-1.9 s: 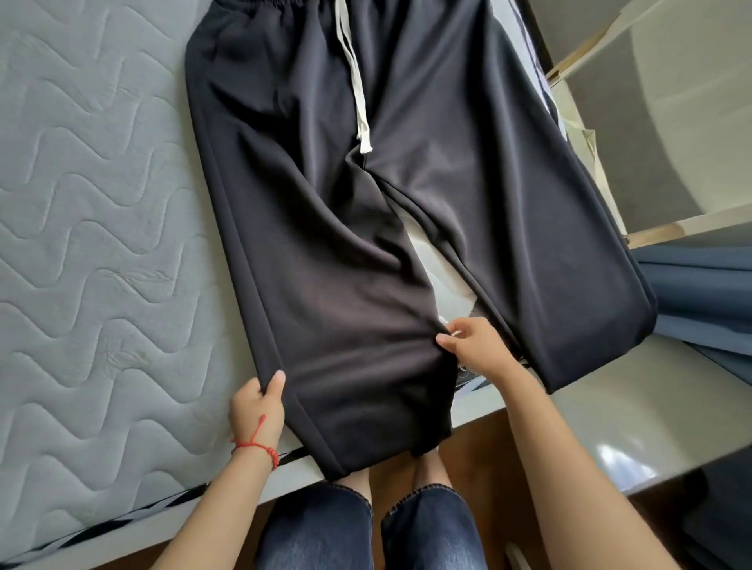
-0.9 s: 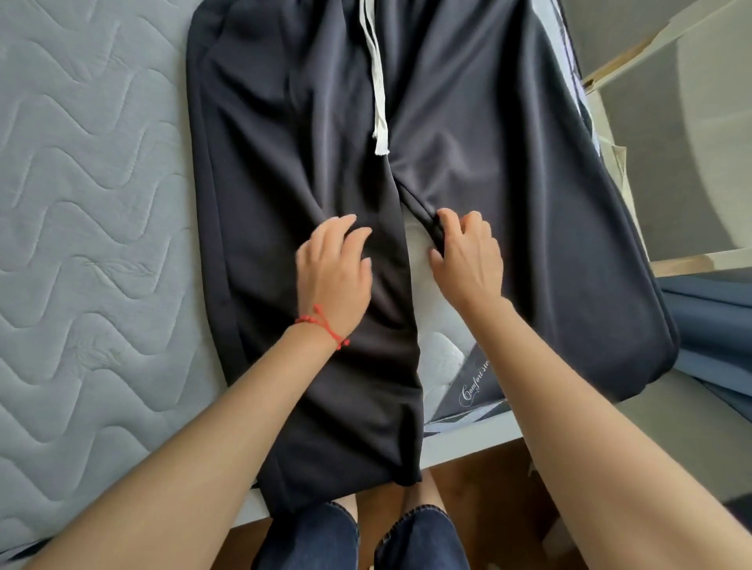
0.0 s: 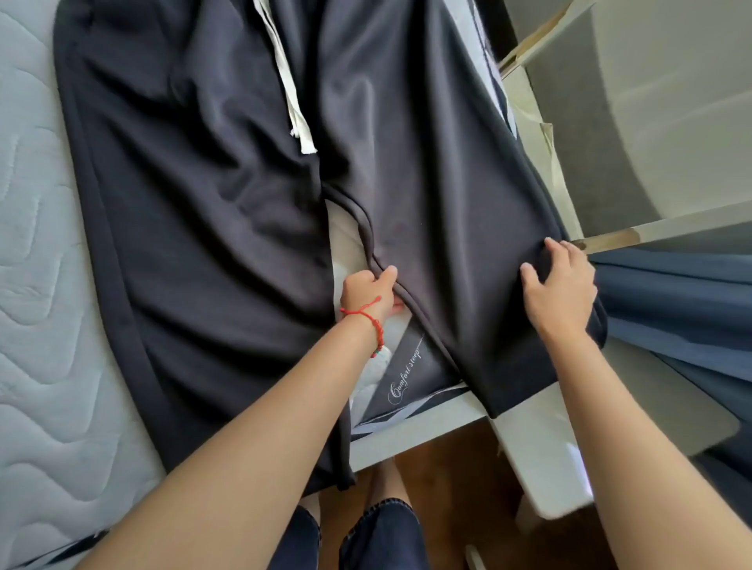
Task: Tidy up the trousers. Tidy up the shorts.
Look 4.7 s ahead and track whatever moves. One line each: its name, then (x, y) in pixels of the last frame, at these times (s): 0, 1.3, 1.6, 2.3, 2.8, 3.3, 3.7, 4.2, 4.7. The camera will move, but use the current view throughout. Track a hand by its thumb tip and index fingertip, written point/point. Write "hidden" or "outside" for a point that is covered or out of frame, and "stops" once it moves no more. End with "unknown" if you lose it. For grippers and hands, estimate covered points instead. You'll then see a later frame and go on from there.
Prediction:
dark drawstring trousers on hanger: (335, 176) (364, 137) stops
left hand: (393, 268)/(390, 285) (235, 535)/(238, 523) outside outside outside outside outside outside outside
right hand: (528, 263)/(550, 238) (448, 426)/(455, 410) (271, 559)/(297, 540) outside outside outside outside outside outside

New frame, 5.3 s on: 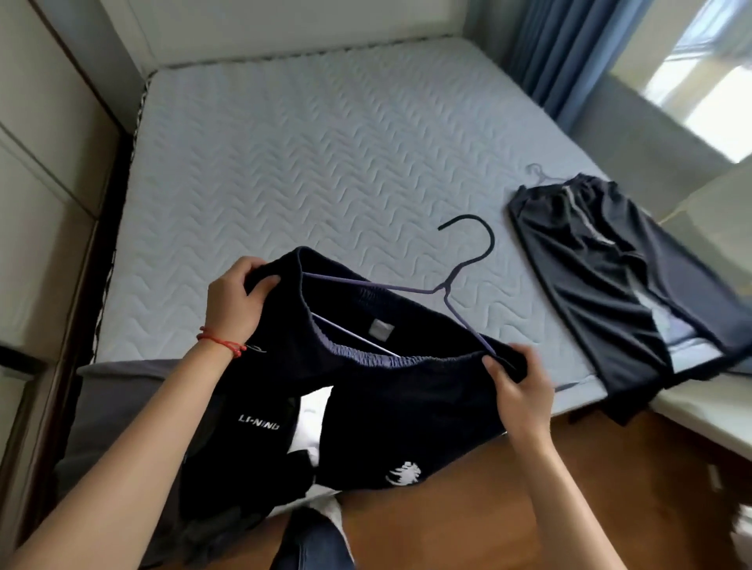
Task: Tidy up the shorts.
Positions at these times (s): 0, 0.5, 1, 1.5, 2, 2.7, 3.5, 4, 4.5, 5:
navy shorts on purple hanger: (376, 394) (632, 405) (582, 352) (570, 303) (540, 260) (476, 285) (467, 300) (480, 296) stops
left hand: (274, 273)/(270, 267) (504, 276)/(500, 269) (487, 244)/(486, 239) (487, 233)/(486, 231) (466, 199)/(461, 203) (416, 219)/(409, 221) (401, 222)/(394, 225) (426, 294)/(425, 295) (413, 336)/(410, 344) (414, 354)/(409, 363)
right hand: (484, 356)/(497, 347) outside outside (666, 216)/(672, 206) (584, 168)/(584, 162) (510, 204)/(507, 199) (491, 205)/(491, 198) (535, 271)/(533, 259) (549, 344)/(541, 327) (540, 328)/(526, 319)

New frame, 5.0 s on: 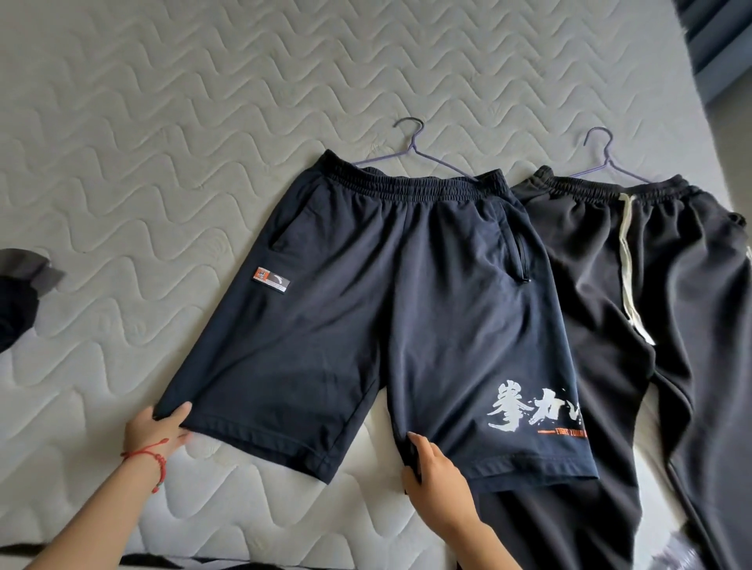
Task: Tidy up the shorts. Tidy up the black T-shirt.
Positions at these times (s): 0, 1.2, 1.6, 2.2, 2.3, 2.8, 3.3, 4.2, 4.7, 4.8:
navy shorts on purple hanger: (394, 323) (365, 295) stops
black T-shirt on blue hanger: (16, 308) (16, 308) (16, 308) (16, 308) (16, 308) (16, 308) (34, 421) outside outside outside
right hand: (410, 462)/(407, 425) outside outside outside outside outside outside outside outside outside

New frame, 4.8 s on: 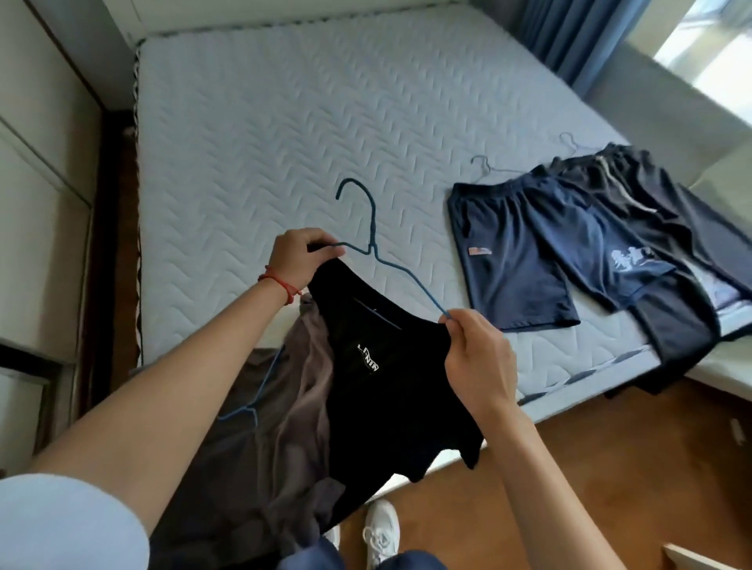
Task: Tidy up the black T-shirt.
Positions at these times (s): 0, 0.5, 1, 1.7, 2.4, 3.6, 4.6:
black T-shirt on blue hanger: (382, 388) (357, 291) (285, 192) (569, 315) (698, 501) (475, 256) (409, 261)
left hand: (340, 248)/(337, 245) outside unknown
right hand: (453, 319)/(440, 320) (507, 53)/(462, 65) unknown

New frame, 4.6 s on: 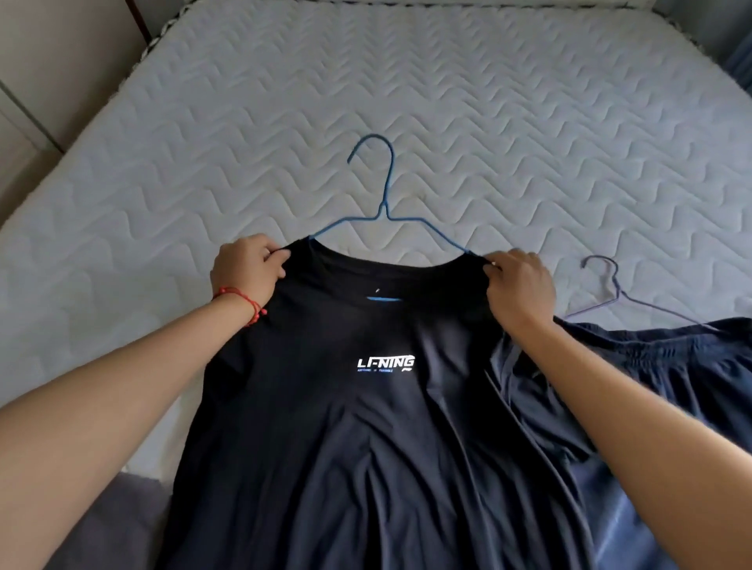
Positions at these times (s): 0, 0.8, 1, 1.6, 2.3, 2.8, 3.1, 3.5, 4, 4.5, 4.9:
black T-shirt on blue hanger: (376, 447) (380, 466) (382, 470) (394, 482) (391, 487) (381, 490) (379, 490) (363, 490) (358, 490) stops
left hand: (285, 246)/(285, 257) (400, 395)/(389, 360) (396, 395)/(386, 359) (396, 393)/(386, 356) (395, 393)/(387, 355) (391, 389)/(386, 353) (315, 377)/(317, 354) (219, 390)/(210, 363) (198, 377)/(190, 388) (137, 371)/(143, 376) (83, 417)/(80, 422)
right hand: (493, 264)/(486, 257) (551, 357)/(576, 357) (551, 370)/(579, 367) (664, 366)/(673, 366) (651, 407)/(674, 424) (409, 411)/(419, 376) (410, 414)/(419, 376) stops

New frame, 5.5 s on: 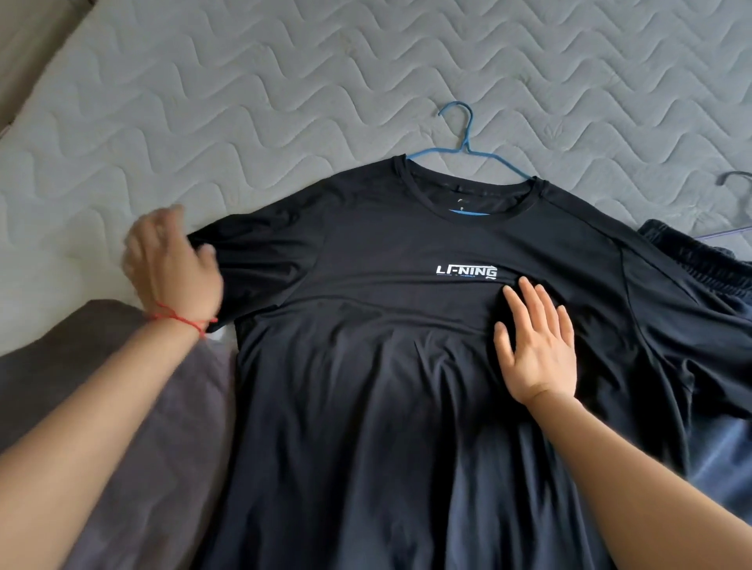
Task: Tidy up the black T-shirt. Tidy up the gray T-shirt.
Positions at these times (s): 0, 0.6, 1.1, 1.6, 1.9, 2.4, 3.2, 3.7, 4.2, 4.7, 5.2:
black T-shirt on blue hanger: (435, 394) (439, 415) (432, 442) (433, 474) (438, 480) (447, 500) (422, 443) stops
gray T-shirt: (147, 452) (147, 452) (147, 452) (147, 452) (147, 452) (147, 452) (147, 452) (47, 509) (17, 509) outside outside
left hand: (206, 248)/(182, 213) (358, 429)/(344, 380) outside/(359, 522) outside outside outside outside outside outside outside outside
right hand: (499, 322)/(507, 289) (529, 454)/(547, 412) outside/(532, 555) outside outside outside outside outside outside outside outside

